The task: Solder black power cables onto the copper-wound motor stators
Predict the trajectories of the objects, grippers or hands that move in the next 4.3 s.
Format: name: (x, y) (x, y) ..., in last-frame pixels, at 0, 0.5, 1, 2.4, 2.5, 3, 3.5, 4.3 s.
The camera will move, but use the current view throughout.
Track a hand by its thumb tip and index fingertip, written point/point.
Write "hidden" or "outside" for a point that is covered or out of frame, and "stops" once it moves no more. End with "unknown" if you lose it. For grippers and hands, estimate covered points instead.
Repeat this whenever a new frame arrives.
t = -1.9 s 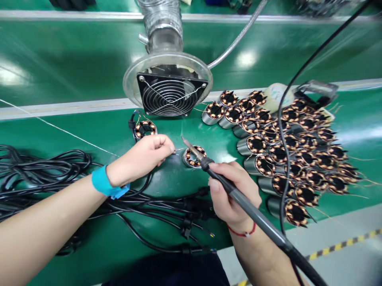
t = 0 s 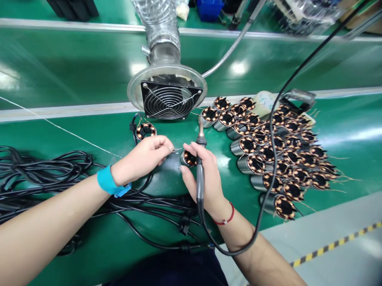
soldering iron: (200, 169) (200, 169) (203, 168) (242, 211) (241, 211) (238, 211) (238, 211) (212, 172)
bundled black power cable: (55, 165) (45, 170) (45, 171) (63, 169) (64, 169) (66, 168) (66, 168) (59, 170)
thin silver solder wire: (64, 130) (70, 119) (70, 113) (81, 142) (81, 142) (82, 142) (83, 142) (79, 142)
left hand: (173, 148)/(171, 154) (174, 151)/(175, 157) (178, 158)/(179, 161) (176, 161)/(174, 161) stops
right hand: (183, 167)/(190, 144) (184, 162)/(190, 141) (185, 161)/(193, 141) (215, 194)/(215, 184) (213, 194)/(211, 186) (212, 195)/(209, 187) (213, 195)/(210, 188) (196, 164)/(197, 139)

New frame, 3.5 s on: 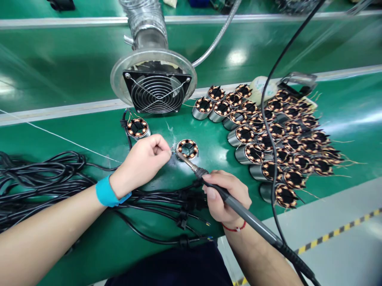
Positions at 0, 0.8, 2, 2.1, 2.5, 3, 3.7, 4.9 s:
soldering iron: (233, 202) (205, 163) (199, 161) (197, 161) (223, 187) (237, 213) stops
bundled black power cable: (49, 167) (42, 169) (39, 172) (41, 171) (40, 172) (47, 170) (50, 169) (51, 170)
thin silver solder wire: (66, 139) (58, 140) (56, 129) (59, 130) (56, 136) (69, 138) (70, 139) (72, 141)
right hand: (207, 186)/(203, 179) (189, 156)/(187, 129) (185, 157)/(183, 138) (185, 155)/(181, 137) (204, 167)/(206, 145) (212, 196)/(211, 188) (207, 194)/(209, 186) (208, 194)/(209, 187)

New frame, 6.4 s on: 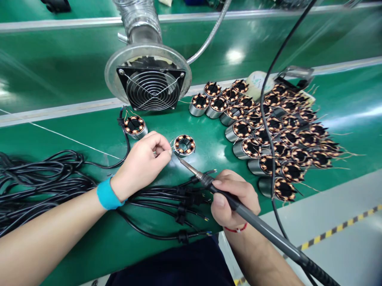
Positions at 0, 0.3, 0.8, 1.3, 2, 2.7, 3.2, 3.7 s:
soldering iron: (242, 210) (213, 190) (205, 185) (215, 160) (190, 163) (195, 161) (206, 159) (219, 162)
copper-wound stator: (184, 146) (184, 146) (184, 146) (184, 146) (180, 152) (180, 153) (172, 150) (151, 142)
bundled black power cable: (47, 166) (44, 166) (37, 168) (21, 170) (31, 169) (36, 167) (1, 175) outside
thin silver solder wire: (66, 137) (58, 134) (37, 132) (17, 135) (17, 135) (17, 135) outside outside
left hand: (167, 151)/(168, 152) (167, 148)/(165, 149) (157, 137)/(156, 135) (167, 145)/(165, 151) (173, 147)/(166, 157) (169, 144)/(167, 155) (151, 137)/(149, 147) (149, 137)/(144, 129)
right hand: (216, 193)/(214, 185) (190, 179)/(190, 175) (184, 176)/(184, 172) (195, 149)/(190, 131) (176, 159)/(172, 138) (181, 155)/(177, 137) (192, 149)/(191, 129) (203, 149)/(202, 131)

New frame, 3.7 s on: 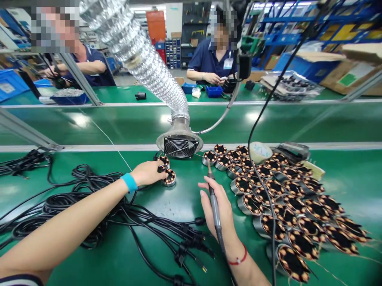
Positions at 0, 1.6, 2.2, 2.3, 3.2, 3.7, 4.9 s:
soldering iron: (214, 205) hidden hidden hidden (204, 216) (206, 205) (211, 216)
copper-wound stator: (169, 179) (144, 125) (112, 135) stops
copper-wound stator: (163, 162) (146, 123) (134, 123) stops
bundled black power cable: (93, 180) (110, 158) (95, 116) stops
bundled black power cable: hidden (83, 189) (83, 189) (83, 189) (83, 189) (84, 197) (80, 181)
thin silver solder wire: (104, 134) hidden hidden hidden (120, 144) (123, 171) (123, 171)
left hand: (169, 175)/(166, 168) (92, 164)/(96, 162) (93, 126)/(95, 131) (102, 157)/(103, 163) (168, 192)/(163, 200) (58, 212)/(87, 200) (58, 186)/(72, 173)

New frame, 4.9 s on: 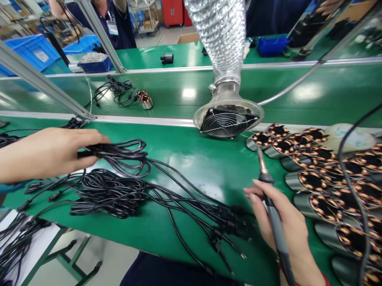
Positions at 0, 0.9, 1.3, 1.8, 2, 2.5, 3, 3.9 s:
soldering iron: (275, 218) (242, 226) (269, 284) hidden outside (277, 210) (257, 192) (249, 193)
copper-wound stator: hidden (366, 248) (366, 248) (366, 248) (361, 246) (274, 193) (241, 180) (233, 181)
bundled black power cable: (116, 153) (146, 148) (145, 147) (152, 149) (153, 149) (144, 147) stops
thin silver solder wire: (165, 149) (165, 149) (165, 149) (165, 149) (165, 149) (165, 149) (146, 124) (157, 123)
left hand: (99, 156)/(109, 145) (201, 204)/(201, 202) (208, 197)/(202, 197) (209, 197)/(207, 194) (210, 197)/(209, 196) (209, 202)/(210, 201) (226, 183)/(219, 179) (227, 166)/(221, 175)
right hand: (251, 197)/(252, 180) (233, 221)/(225, 201) (254, 256)/(247, 235) outside (372, 270)/(359, 250) (277, 203)/(265, 190) (249, 188)/(242, 169) (233, 190)/(234, 171)

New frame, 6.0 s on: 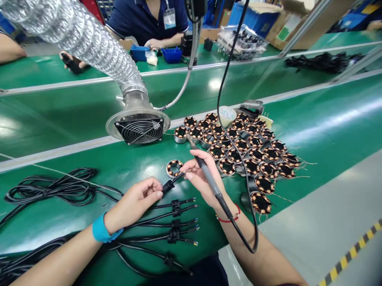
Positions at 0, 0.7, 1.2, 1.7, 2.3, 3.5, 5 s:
soldering iron: (209, 176) (187, 193) (186, 186) (206, 197) (202, 196) (203, 195) (182, 182)
thin silver solder wire: (69, 176) (46, 176) (43, 184) (65, 176) (67, 179) (67, 179) (53, 177)
left hand: (163, 191)/(160, 194) (166, 188)/(162, 204) (162, 177)/(157, 184) (158, 168)/(156, 175) stops
right hand: (187, 173)/(192, 154) (167, 190)/(171, 169) (171, 180)/(172, 162) (189, 190)/(186, 180) (186, 192)/(185, 181) (188, 189)/(188, 179) (165, 173)/(167, 156)

